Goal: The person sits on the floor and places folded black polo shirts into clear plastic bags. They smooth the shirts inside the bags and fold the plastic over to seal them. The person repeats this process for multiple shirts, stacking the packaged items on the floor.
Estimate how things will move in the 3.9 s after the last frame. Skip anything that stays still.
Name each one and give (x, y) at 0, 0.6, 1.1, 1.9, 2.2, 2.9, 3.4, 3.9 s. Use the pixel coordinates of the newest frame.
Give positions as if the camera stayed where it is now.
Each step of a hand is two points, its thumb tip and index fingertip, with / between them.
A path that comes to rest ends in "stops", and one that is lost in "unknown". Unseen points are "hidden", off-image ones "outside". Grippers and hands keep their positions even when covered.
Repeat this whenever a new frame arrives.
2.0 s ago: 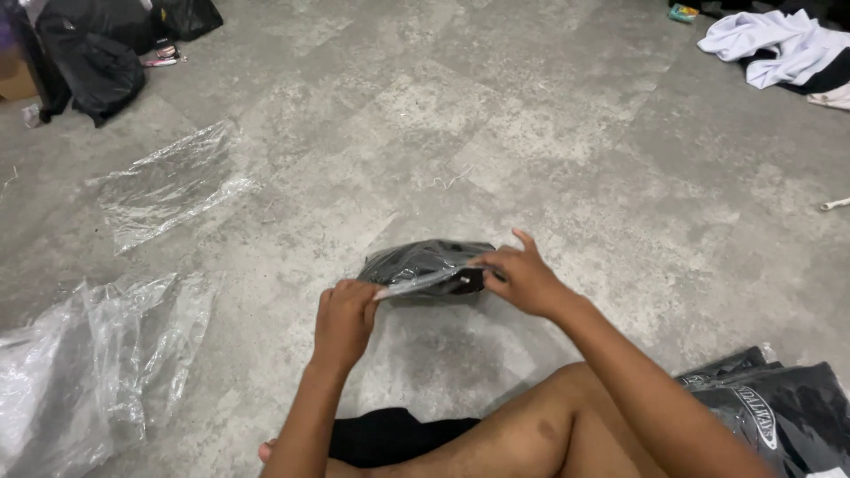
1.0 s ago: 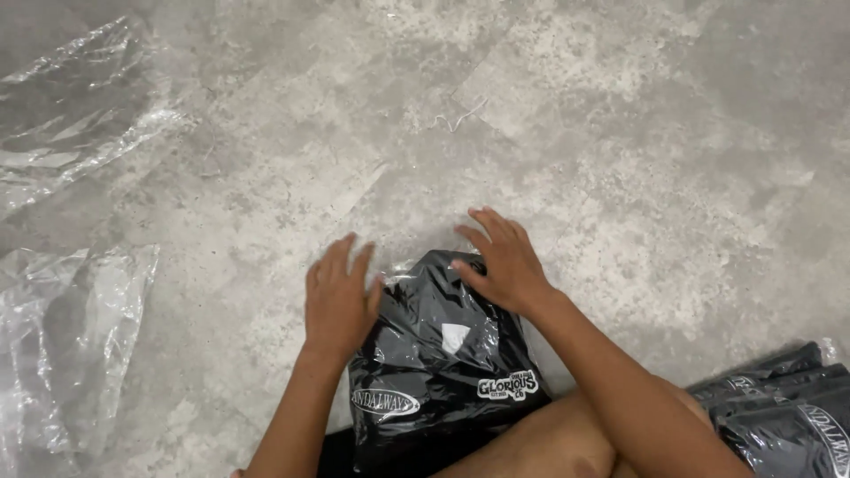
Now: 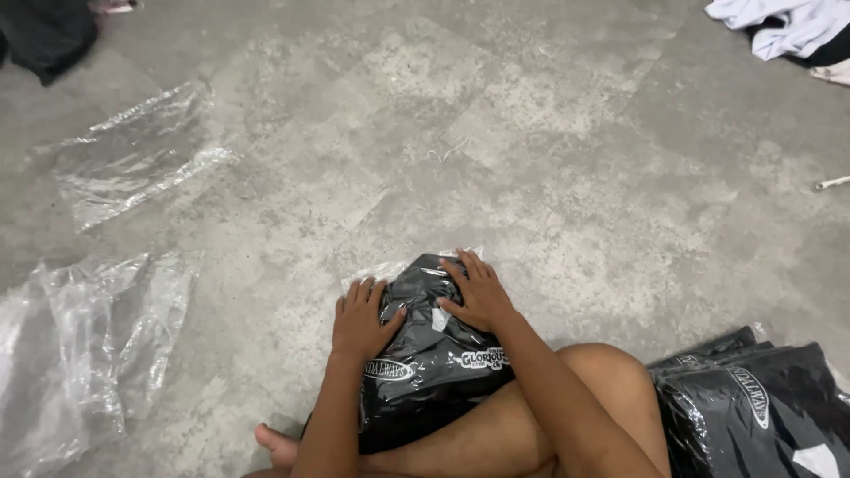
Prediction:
black polo shirt packed in clear plastic: (428, 339) (436, 305) (801, 363) (817, 471) (792, 443) stops
left hand: (404, 308)/(381, 283) (368, 314)/(371, 321) (751, 294)/(747, 293) (771, 445)/(764, 373) (764, 445)/(748, 375) outside outside outside
right hand: (438, 297)/(445, 260) (481, 292)/(484, 276) outside outside outside (650, 366)/(669, 325) outside outside

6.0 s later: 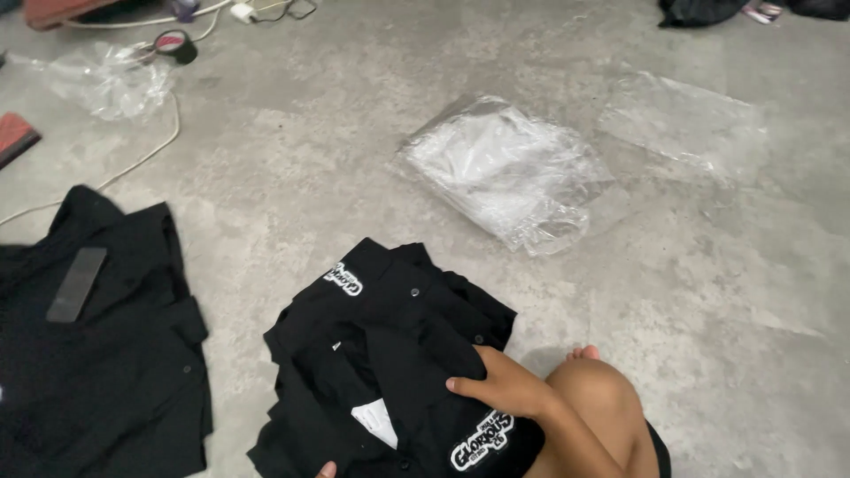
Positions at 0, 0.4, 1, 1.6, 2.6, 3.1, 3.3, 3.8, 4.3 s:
folded black polo shirt: (398, 405) (593, 377) (842, 452) (724, 418) stops
clear plastic bag: hidden hidden hidden hidden hidden (506, 158) (512, 164) (523, 164) outside
right hand: (446, 379)/(435, 365) (727, 445)/(716, 404) outside outside (676, 220)/(664, 216) (531, 213)/(523, 198) (540, 213)/(533, 201) (588, 222)/(583, 217) outside

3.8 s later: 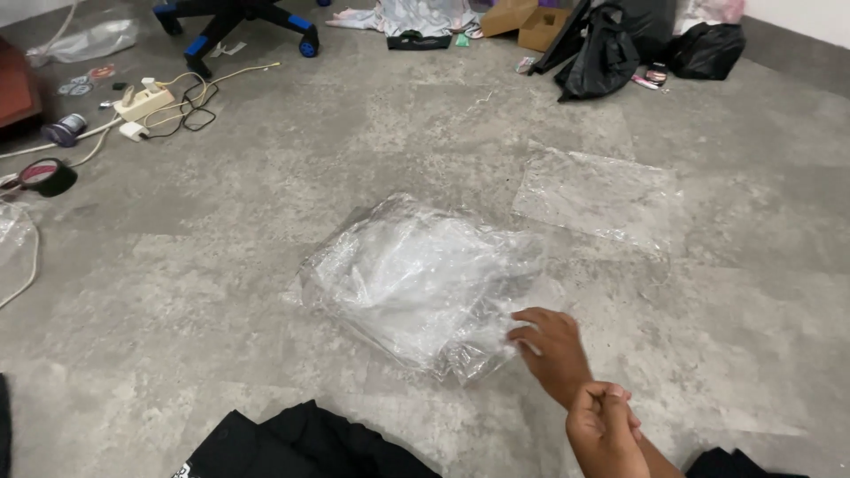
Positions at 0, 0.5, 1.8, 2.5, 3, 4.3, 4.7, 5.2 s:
folded black polo shirt: (737, 465) (737, 465) (737, 465) (737, 465) (737, 465) outside outside outside
clear plastic bag: (432, 285) outside outside outside outside (617, 431) stops
left hand: (611, 388)/(629, 402) (726, 466)/(711, 474) outside outside outside outside outside outside
right hand: (517, 344)/(510, 341) outside outside outside outside outside outside outside

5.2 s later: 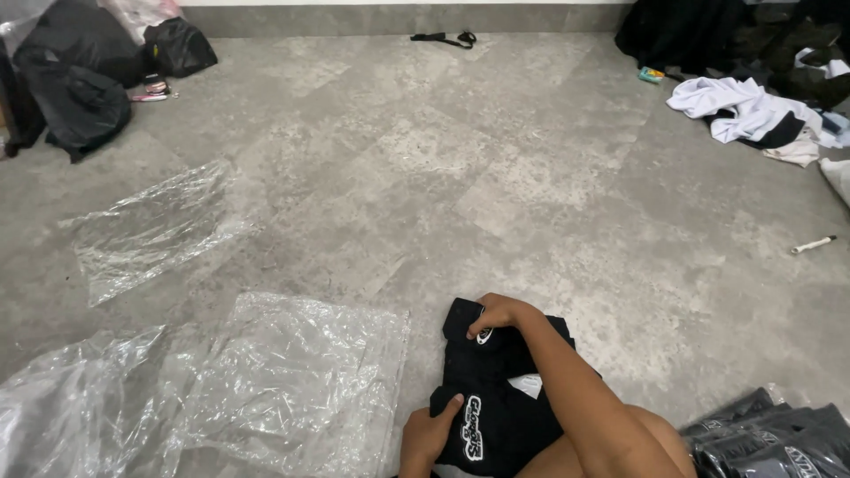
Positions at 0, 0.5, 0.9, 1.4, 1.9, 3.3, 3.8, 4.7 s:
folded black polo shirt: (502, 385) (514, 405) (518, 417) (525, 406) (526, 385) (513, 384) (512, 368) (447, 393)
clear plastic bag: (303, 382) (303, 382) (303, 382) (303, 382) (311, 379) (410, 325) (412, 312) (417, 319)
left hand: (461, 393)/(461, 421) (461, 395)/(463, 408) (445, 411)/(448, 423) (408, 417)/(359, 386) (379, 405)/(377, 396) (472, 413)/(491, 390) (490, 417)/(510, 393) (387, 402)/(387, 414)
right hand: (469, 339)/(468, 329) (463, 399)/(467, 362) outside/(458, 376) (483, 417)/(462, 363) (498, 382)/(497, 324) (472, 378)/(464, 348) (478, 363)/(494, 309) (501, 397)/(511, 405)

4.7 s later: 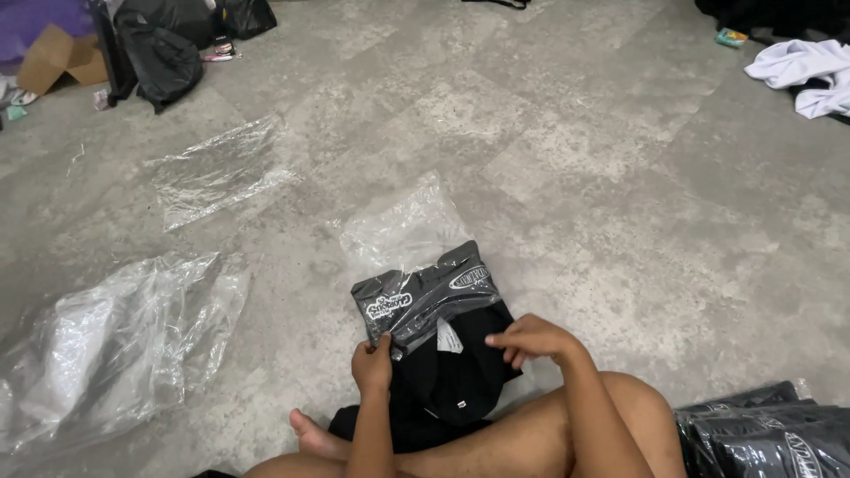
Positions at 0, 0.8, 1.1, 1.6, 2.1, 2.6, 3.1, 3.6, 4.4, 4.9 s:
folded black polo shirt: (438, 332) (444, 327) (432, 339) (419, 341) (421, 336) (422, 321) (418, 320) (438, 303) (395, 308) (401, 297)
clear plastic bag: (418, 263) (422, 268) (411, 265) (398, 274) (407, 277) (397, 274) (401, 271) (421, 261) (376, 265) (387, 263)
left hand: (385, 334)/(386, 345) (379, 325)/(388, 332) (400, 341)/(359, 311) (463, 342)/(467, 325) (455, 343)/(445, 319) (407, 317)/(409, 307) (358, 333)/(373, 341) (394, 334)/(401, 343) (438, 329)/(404, 298) (441, 332)/(445, 317)
right hand: (486, 340)/(498, 351) (481, 312)/(480, 293) (476, 337)/(466, 308) (465, 340)/(457, 333) (481, 336)/(477, 337) (470, 341)/(459, 336) (438, 355)/(434, 356) (464, 327)/(451, 331) (421, 363)/(432, 336) (423, 353)/(432, 333)

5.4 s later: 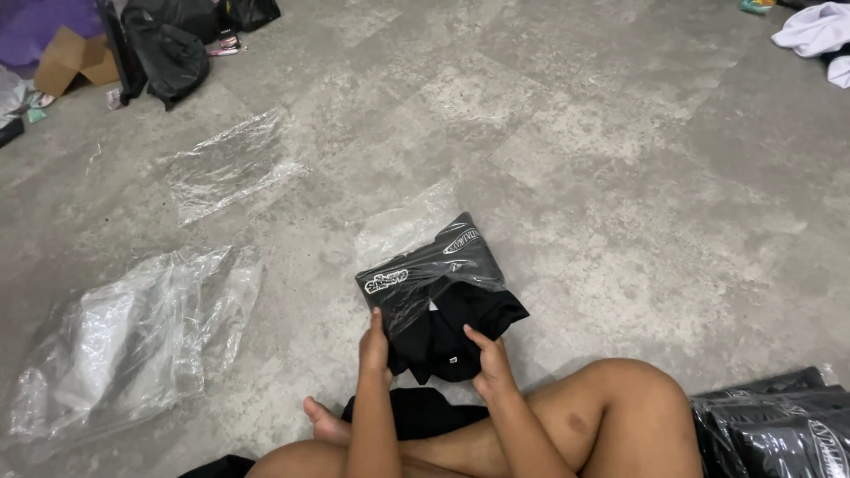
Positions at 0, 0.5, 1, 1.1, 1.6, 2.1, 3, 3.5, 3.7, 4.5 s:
folded black polo shirt: (436, 297) (463, 285) (461, 286) (462, 286) (461, 280) (429, 271) (473, 278) (454, 262) (456, 273) (487, 275)
clear plastic bag: (425, 255) (453, 262) (451, 264) (452, 268) (451, 256) (428, 253) (469, 273) (454, 259) (457, 267) (488, 280)
left hand: (376, 307)/(393, 317) (412, 301)/(419, 320) (440, 316)/(428, 313) (443, 320)/(432, 319) (461, 322)/(402, 286) (468, 322)/(467, 312) (445, 318)/(455, 324) (474, 326)/(476, 308) (505, 348)/(510, 331) (476, 346)/(481, 341)
right hand: (463, 325)/(468, 307) (496, 307)/(487, 307) (475, 323)/(464, 322) (477, 324)/(470, 322) (472, 329)/(476, 318) (474, 330)/(471, 320) (486, 314)/(488, 297) (471, 318)/(473, 302) (474, 315)/(473, 304) (506, 313)/(493, 309)

